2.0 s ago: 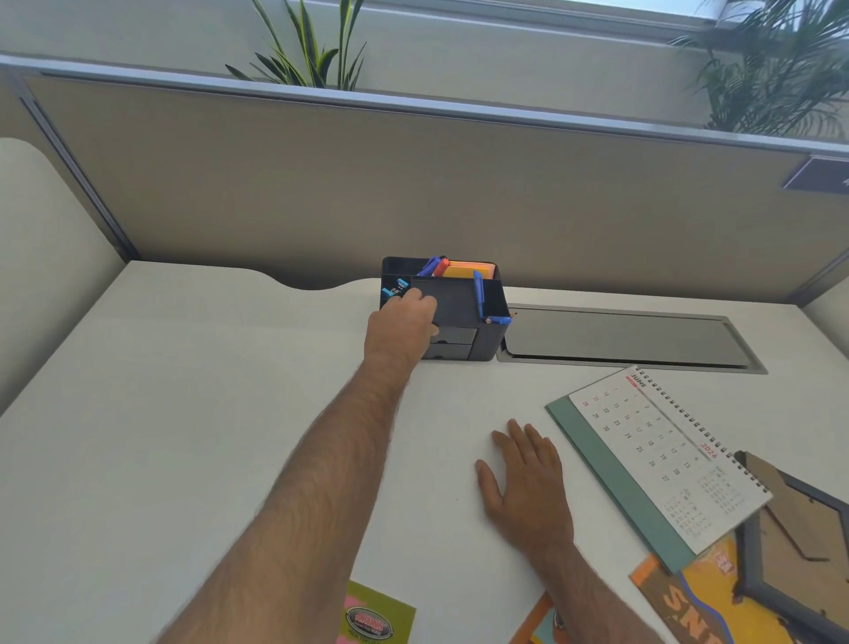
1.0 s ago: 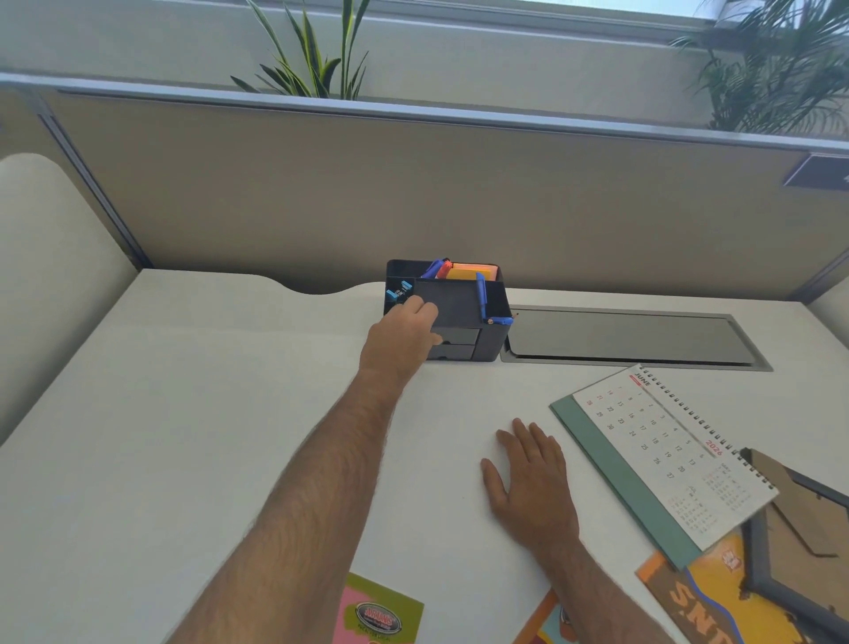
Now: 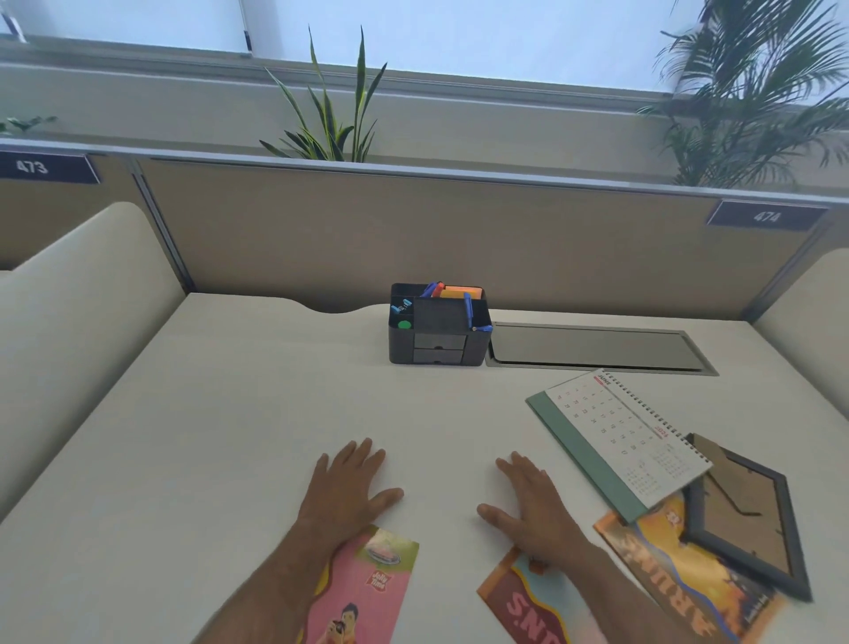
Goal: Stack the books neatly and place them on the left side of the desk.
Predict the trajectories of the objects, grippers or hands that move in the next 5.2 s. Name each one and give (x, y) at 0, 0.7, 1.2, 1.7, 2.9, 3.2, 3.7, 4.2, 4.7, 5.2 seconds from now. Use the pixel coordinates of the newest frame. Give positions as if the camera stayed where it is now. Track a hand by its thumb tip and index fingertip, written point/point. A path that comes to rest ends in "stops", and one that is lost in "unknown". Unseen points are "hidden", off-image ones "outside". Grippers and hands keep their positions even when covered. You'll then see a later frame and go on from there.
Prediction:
pink and green notebook: (361, 598) (344, 596) (383, 580) outside (441, 633) (446, 628) hidden hidden hidden hidden
maroon and blue notebook: (537, 608) (540, 596) (516, 561) (451, 547) (436, 544) (438, 541) (438, 491) (439, 465) hidden hidden
orange and yellow notebook: (685, 574) (685, 574) (685, 574) (685, 574) (659, 562) (574, 493) (492, 543) (489, 538) (482, 498) (477, 499)
left hand: (403, 484)/(380, 446) (358, 559)/(307, 513) (388, 543)/(350, 522) (431, 522)/(427, 516) (407, 512)/(404, 509) (408, 504)/(409, 507) (436, 474)/(446, 479) (461, 498)/(439, 473) (437, 482)/(443, 455) (440, 505)/(435, 471)
right hand: (480, 503)/(498, 458) (528, 600)/(570, 535) (540, 531)/(545, 519) (496, 519)/(513, 499) (606, 565)/(586, 523) (590, 521)/(574, 483) (463, 514)/(459, 473) (504, 510)/(531, 487) (514, 509)/(520, 483) (503, 528)/(509, 480)

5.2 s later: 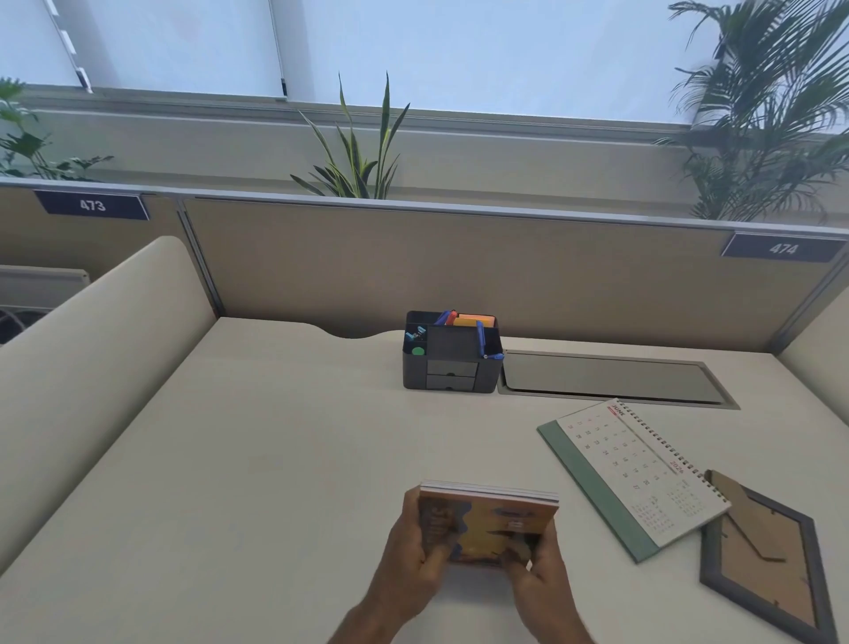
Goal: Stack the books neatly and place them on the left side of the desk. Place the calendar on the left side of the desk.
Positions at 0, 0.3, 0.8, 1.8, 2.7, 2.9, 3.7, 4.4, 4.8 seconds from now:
orange and yellow notebook: (484, 527) (479, 517) (459, 496) (345, 351) (346, 356) (346, 356) (354, 359) stops
spiral desk calendar: (633, 475) (633, 475) (633, 475) (633, 475) (633, 475) (633, 475) (633, 475) (617, 484) (607, 467)
left hand: (446, 531)/(441, 496) (412, 559)/(421, 516) (399, 543)/(399, 498) (316, 369)/(316, 381) (312, 382)/(315, 374) (312, 383)/(311, 373) (363, 421)/(354, 419) (614, 547)/(567, 500) (566, 534)/(566, 494)
right hand: (510, 559)/(515, 509) (506, 561)/(516, 521) (492, 550)/(493, 513) (372, 393)/(378, 383) (381, 390)/(381, 385) (381, 391)/(381, 386) (528, 447)/(539, 431) (644, 464)/(682, 432) (646, 431)/(644, 413)

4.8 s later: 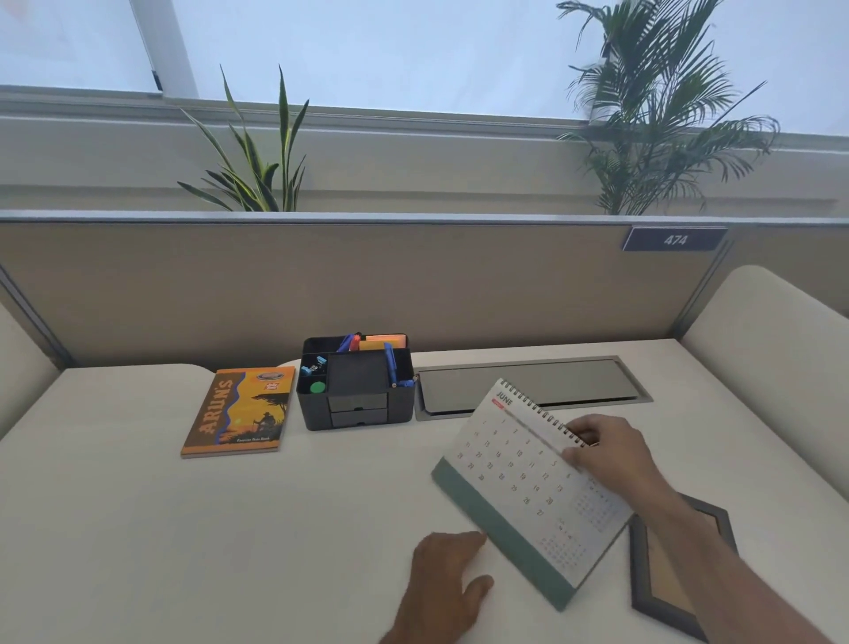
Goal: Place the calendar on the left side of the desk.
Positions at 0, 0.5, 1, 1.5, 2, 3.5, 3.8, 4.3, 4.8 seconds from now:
spiral desk calendar: (535, 487) (406, 485) (383, 503) (406, 506) (402, 518) (199, 496) (88, 432) (63, 404) (46, 410)
left hand: (492, 586)/(490, 537) (330, 522)/(297, 505) (302, 531)/(278, 537) (322, 545)/(299, 542) (326, 564)/(316, 544) (103, 586)/(103, 563) outside outside outside
right hand: (565, 455)/(561, 435) (432, 473)/(417, 456) (397, 487)/(389, 458) (435, 510)/(490, 460) (436, 522)/(461, 518) (282, 503)/(280, 491) (183, 434)/(187, 424) (156, 405)/(164, 398) (148, 407)/(159, 399)

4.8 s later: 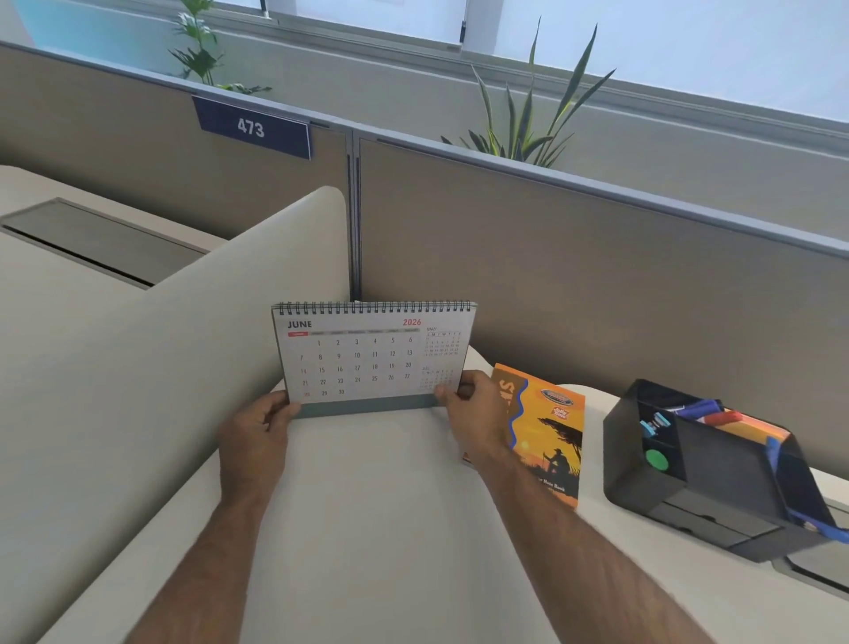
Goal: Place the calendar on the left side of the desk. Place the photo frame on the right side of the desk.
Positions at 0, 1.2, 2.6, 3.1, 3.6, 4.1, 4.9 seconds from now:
left hand: (293, 407)/(295, 394) outside outside outside outside outside outside
right hand: (443, 387)/(451, 380) outside outside outside outside outside outside

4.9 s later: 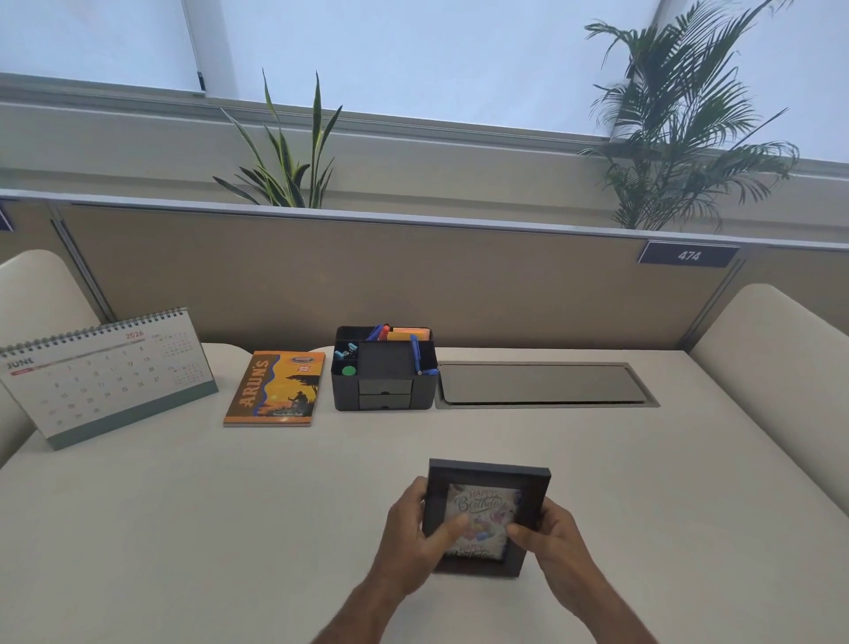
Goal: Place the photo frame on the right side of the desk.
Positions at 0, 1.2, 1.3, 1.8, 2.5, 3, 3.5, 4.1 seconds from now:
dark photo frame: (482, 519) (503, 513) (522, 509) (687, 443) (713, 368) stops
left hand: (465, 514)/(450, 487) (460, 529)/(461, 515) (478, 527)/(477, 513) (583, 524)/(547, 497) (611, 487)/(577, 441) stops
right hand: (500, 541)/(499, 505) (526, 545)/(540, 534) (545, 544)/(559, 532) (698, 486)/(716, 487) (720, 398)/(739, 401) (722, 396)/(742, 398) (719, 399)/(740, 398) (712, 416)/(739, 417)

